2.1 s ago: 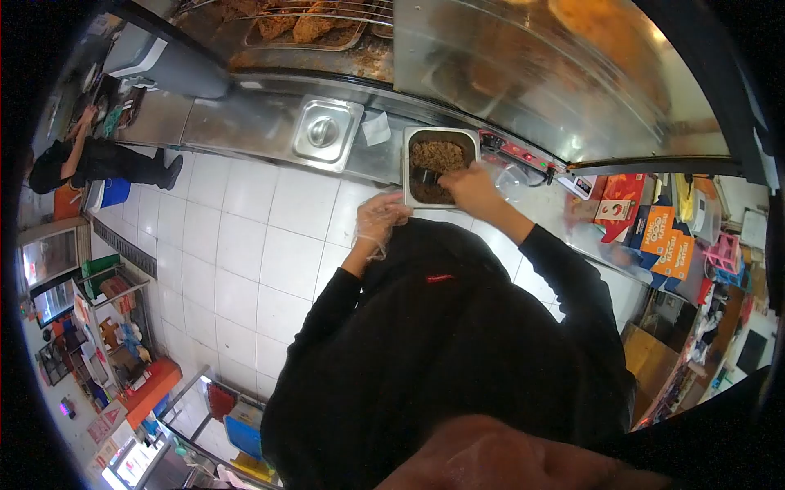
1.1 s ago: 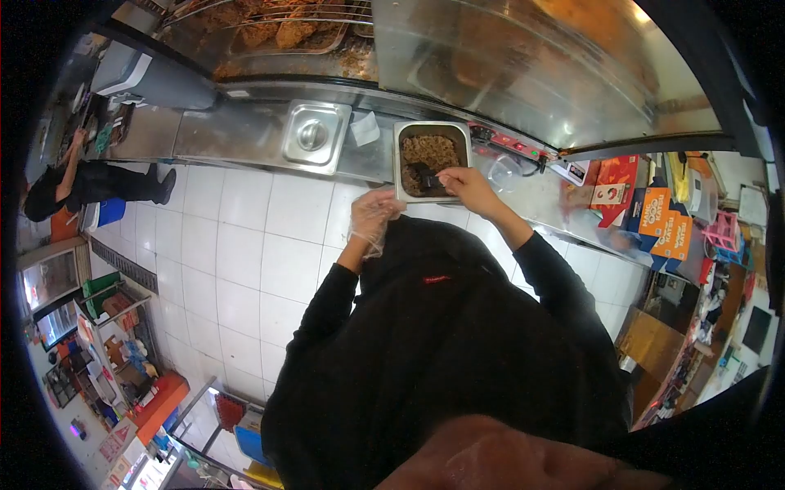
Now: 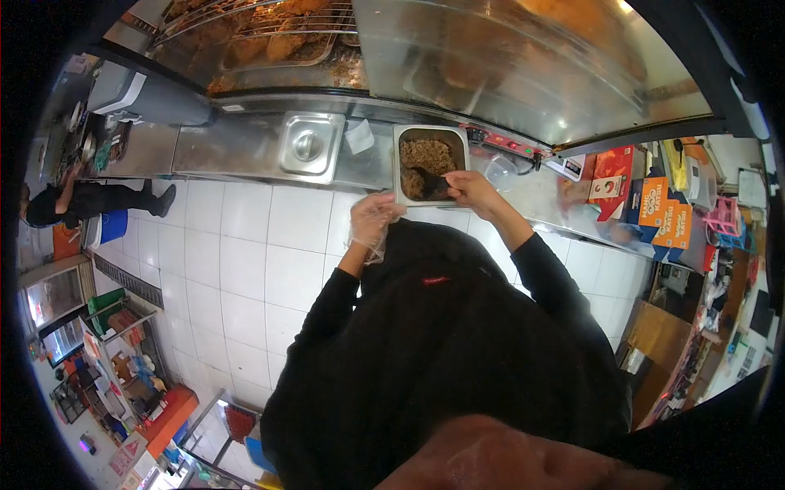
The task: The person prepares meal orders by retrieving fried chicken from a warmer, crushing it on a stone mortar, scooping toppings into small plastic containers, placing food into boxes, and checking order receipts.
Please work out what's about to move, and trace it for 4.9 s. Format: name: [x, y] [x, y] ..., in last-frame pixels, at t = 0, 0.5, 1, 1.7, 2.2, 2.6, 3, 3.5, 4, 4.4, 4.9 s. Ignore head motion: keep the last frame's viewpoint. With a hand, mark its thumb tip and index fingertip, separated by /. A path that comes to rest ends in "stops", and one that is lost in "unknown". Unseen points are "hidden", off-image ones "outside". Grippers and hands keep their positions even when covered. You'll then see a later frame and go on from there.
black serving ladle: [432, 183] [443, 166] [446, 170] [488, 170] [619, 152] [602, 129] [610, 130] [615, 133] [491, 185] [442, 175] [416, 182]
left hand: [392, 210]/[393, 197] [382, 198]/[382, 193] [352, 191]/[367, 192] [350, 199]/[365, 204] [347, 226]/[349, 235] [356, 252]/[353, 255] [357, 256]/[351, 256] [365, 246]/[357, 249] [371, 259]/[365, 261] [358, 248]/[361, 243] [358, 223]/[362, 219]
right hand: [449, 178]/[440, 177] [472, 172]/[463, 171] [475, 174]/[465, 175] [525, 186]/[514, 187] [624, 174]/[619, 166] [600, 141]/[602, 135] [605, 147]/[607, 140] [614, 150]/[615, 144] [520, 200]/[509, 200] [483, 186]/[477, 178] [428, 190]/[445, 183]

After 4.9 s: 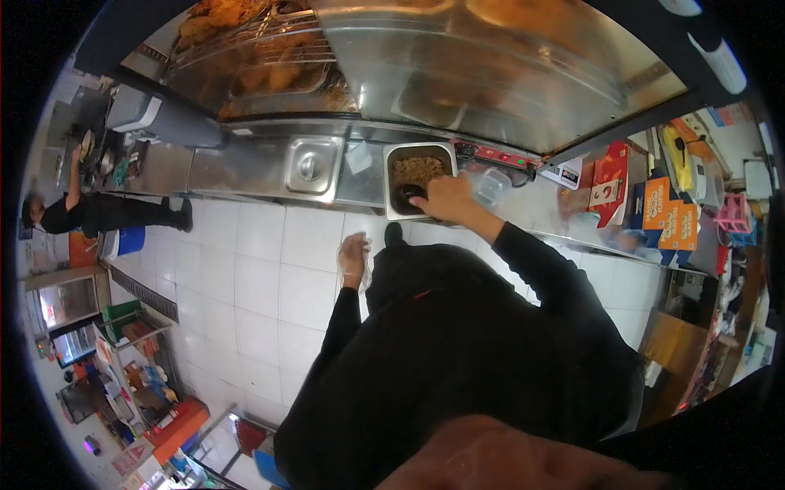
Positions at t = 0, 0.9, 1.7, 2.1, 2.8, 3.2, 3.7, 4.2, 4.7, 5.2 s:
black serving ladle: [407, 197] [415, 199] [429, 181] [573, 182] [599, 130] [576, 167] [430, 191] [421, 189] stops
small clear plastic container: [601, 148] [601, 148] [601, 148] [601, 148] [601, 148] [601, 148] [597, 146] [593, 145] [594, 143] [544, 203]
left hand: [359, 239]/[363, 235] [393, 228]/[399, 227] [379, 229]/[388, 234] [358, 275]/[356, 269] [386, 308]/[383, 305] [370, 277]/[366, 278] [361, 253]/[352, 255] [359, 275]/[354, 275] [405, 291]/[401, 291] [391, 259]/[385, 263]
right hand: [418, 204]/[436, 197] [428, 199]/[427, 196] [454, 183]/[453, 182] [598, 197]/[592, 203] [606, 146]/[607, 140] [598, 187]/[593, 191] [470, 196]/[466, 198] [593, 145]/[594, 139] [597, 162]/[598, 158] [534, 220]/[539, 206]

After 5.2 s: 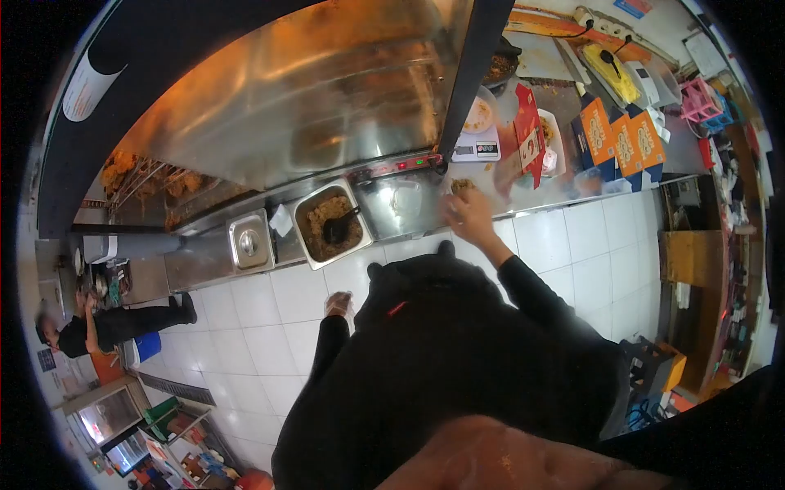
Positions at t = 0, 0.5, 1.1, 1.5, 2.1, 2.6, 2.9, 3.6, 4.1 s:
black serving ladle: [337, 229] [337, 229] [337, 229] [337, 229] [337, 229] [337, 229] [337, 229] [335, 232] [325, 219]
small clear plastic container: [404, 198] [451, 196] [480, 111] [480, 112] [480, 112] [480, 112] [480, 112] hidden hidden
left hand: [352, 295]/[349, 300] [352, 306]/[348, 310] [365, 314]/[361, 314] [360, 320]/[359, 320] [360, 318]/[357, 319] [359, 309]/[358, 311] [349, 311]/[350, 311] [312, 274]/[320, 269] [305, 269]/[314, 267]
right hand: [449, 214]/[447, 199] [463, 195]/[467, 190] [478, 121]/[479, 107] [500, 163]/[497, 148] [495, 161]/[491, 150] [501, 156]/[501, 146] [499, 162]/[502, 150] [338, 238]/[342, 221] [332, 236]/[326, 232]

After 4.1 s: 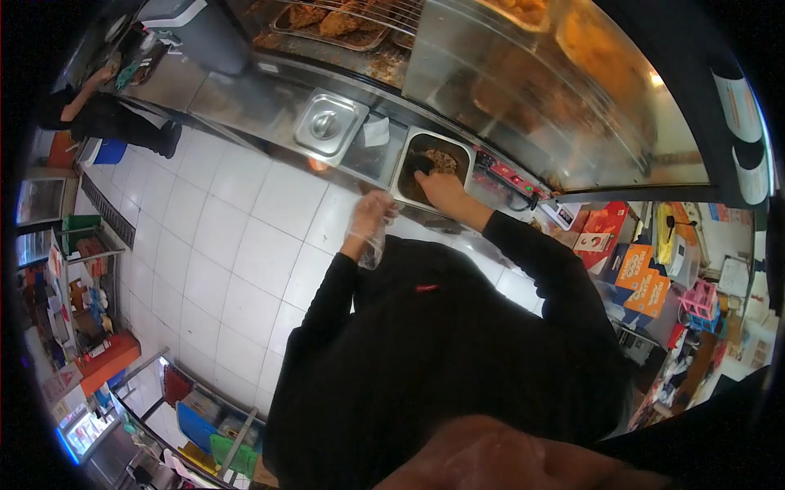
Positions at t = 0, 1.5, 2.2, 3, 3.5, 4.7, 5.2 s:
square steel pan of brown topping: [433, 170] [442, 183] [452, 191] [453, 193] [453, 189] stops
black serving ladle: [422, 165] [439, 189] [441, 192] [454, 202] [457, 183] [460, 181] [570, 226]
left hand: [386, 196]/[391, 200] [397, 204]/[398, 205] [404, 206]/[406, 207] [415, 216]/[407, 209] [418, 215]/[413, 210] [421, 216]/[415, 210] [394, 207]/[395, 204]
right hand: [427, 186]/[422, 178] [450, 184]/[454, 190] [447, 197]/[446, 195] [472, 201]/[472, 208] [466, 186]/[466, 185] [485, 189]/[480, 192] [590, 244]/[586, 248]

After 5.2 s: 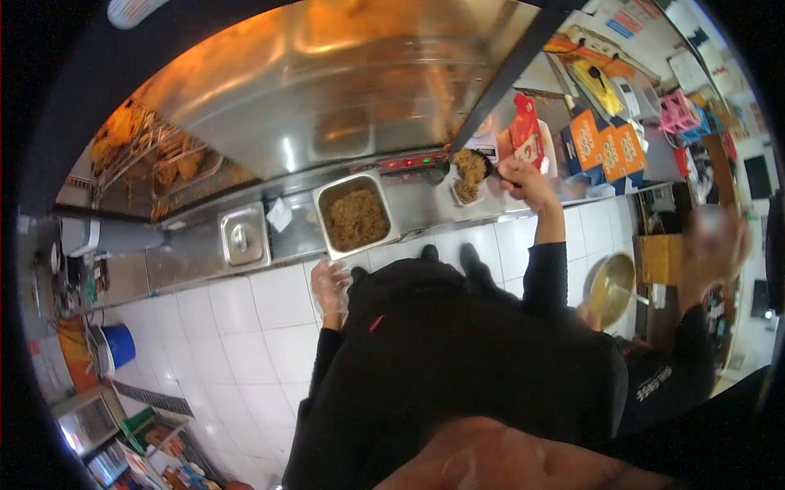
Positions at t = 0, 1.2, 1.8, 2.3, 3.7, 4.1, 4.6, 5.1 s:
black serving ladle: [475, 165] [494, 99] [430, 190] [357, 223] [428, 188] [497, 101] [491, 97] [402, 206]
left hand: [323, 266]/[326, 261] [307, 279]/[312, 275] [333, 266]/[336, 263] [336, 261]/[336, 261] [337, 260]/[334, 256] [330, 277]/[337, 277] [340, 310]/[345, 309] [228, 255]/[225, 256]
right hand: [502, 168]/[501, 174] [494, 106]/[496, 109] [453, 188]/[456, 193] [370, 225]/[369, 222] [451, 181]/[454, 188] [501, 112]/[504, 115] [500, 107]/[500, 111] [425, 206]/[424, 211]

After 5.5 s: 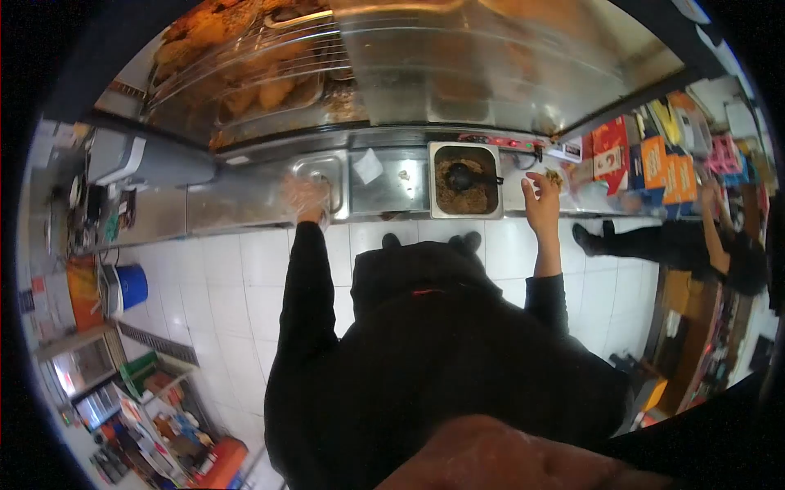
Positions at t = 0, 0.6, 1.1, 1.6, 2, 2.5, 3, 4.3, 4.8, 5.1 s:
square steel pan of brown topping: [466, 180] [466, 180] [458, 187] [267, 134] [310, 58] hidden hidden hidden hidden hidden
square steel lid: [321, 185] [472, 183] [458, 181] [255, 123] [297, 50] hidden hidden hidden hidden hidden
sliding glass warmer door: [472, 67] [472, 67] [472, 67] [472, 67] [472, 67] [470, 59] [237, 80] [294, 58] stops
left hand: [323, 178]/[306, 177] [474, 185]/[456, 175] [431, 205]/[420, 197] [219, 167]/[215, 136] [236, 84]/[247, 61] [221, 159]/[240, 142] [224, 185]/[241, 170] [513, 225]/[507, 222] [425, 261]/[411, 247] [430, 226]/[427, 217]
right hand: [524, 182]/[530, 175] [514, 183]/[511, 189] [496, 210]/[501, 213] [310, 163]/[321, 164] [312, 85]/[310, 87] [390, 50]/[404, 41] [190, 120]/[162, 122] [587, 76]/[590, 68] [544, 243]/[528, 243] [558, 247]/[544, 239]

